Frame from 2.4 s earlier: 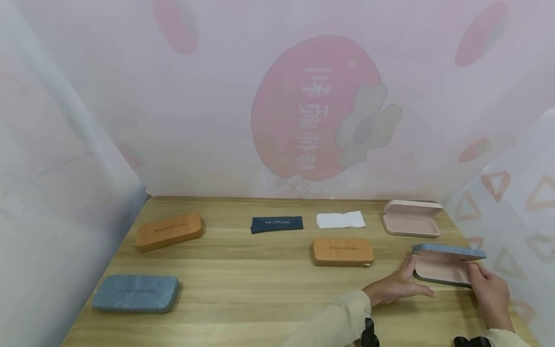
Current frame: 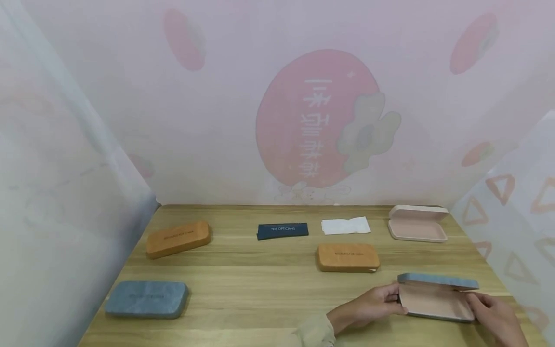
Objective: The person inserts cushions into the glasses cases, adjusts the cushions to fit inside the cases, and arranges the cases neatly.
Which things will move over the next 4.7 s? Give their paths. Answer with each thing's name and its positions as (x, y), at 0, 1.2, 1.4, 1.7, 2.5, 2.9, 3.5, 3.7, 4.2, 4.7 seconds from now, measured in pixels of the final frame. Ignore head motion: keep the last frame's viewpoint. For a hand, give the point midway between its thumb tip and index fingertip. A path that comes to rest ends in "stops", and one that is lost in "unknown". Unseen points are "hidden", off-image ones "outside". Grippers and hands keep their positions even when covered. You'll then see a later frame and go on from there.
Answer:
blue glasses case: (437, 297) (400, 303) (393, 302) (384, 302) (353, 297) (335, 294) (312, 294) (306, 293) (291, 290) (283, 288)
left hand: (396, 297) (355, 300) (348, 299) (337, 297) (309, 292) (293, 291) (270, 288) (265, 288) (249, 284) (238, 280)
right hand: (455, 292) (418, 295) (412, 295) (401, 293) (371, 289) (352, 288) (329, 288) (324, 287) (310, 285) (303, 283)

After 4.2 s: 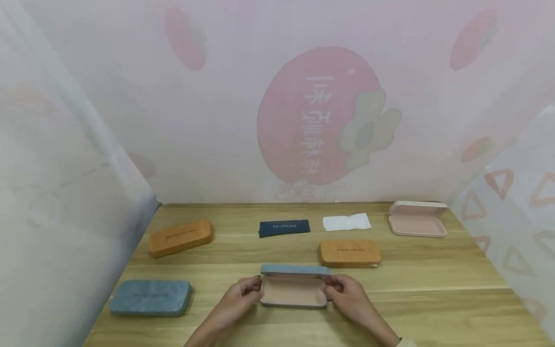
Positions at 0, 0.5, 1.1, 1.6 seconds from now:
left hand: (252, 281) (242, 277) (235, 258) (237, 238)
right hand: (312, 281) (305, 279) (322, 253) (314, 224)

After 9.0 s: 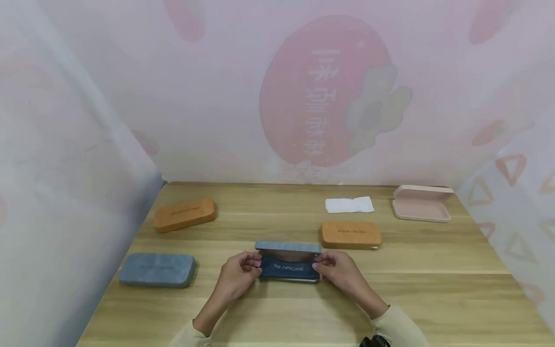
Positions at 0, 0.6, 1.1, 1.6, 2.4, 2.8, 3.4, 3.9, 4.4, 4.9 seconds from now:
blue glasses case: (288, 257) (288, 257) (288, 257) (288, 257) (287, 260) (287, 262) (287, 265) (286, 265) (276, 255) (263, 240)
left hand: (252, 264) (250, 262) (253, 266) (247, 257) (248, 249) (250, 251) (249, 261) (248, 259) (239, 250) (229, 235)
right hand: (304, 263) (303, 267) (303, 269) (312, 260) (305, 250) (305, 253) (303, 262) (304, 258) (290, 250) (277, 236)

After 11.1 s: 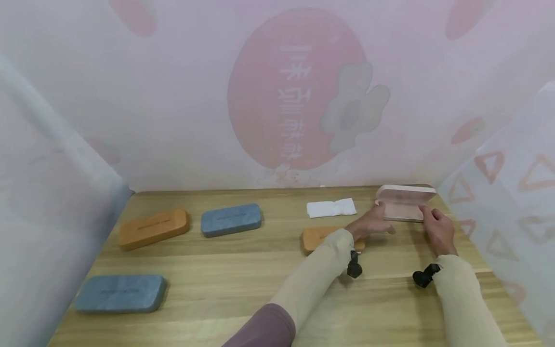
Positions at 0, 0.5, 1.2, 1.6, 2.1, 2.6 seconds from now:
pale pink glasses case: (404, 203) (403, 208) (405, 223) (407, 231) (408, 241) (405, 252)
left hand: (377, 214) (375, 218) (375, 240) (378, 238) (379, 256) (364, 270)
right hand: (415, 212) (412, 214) (409, 218) (415, 228) (420, 241) (416, 244)

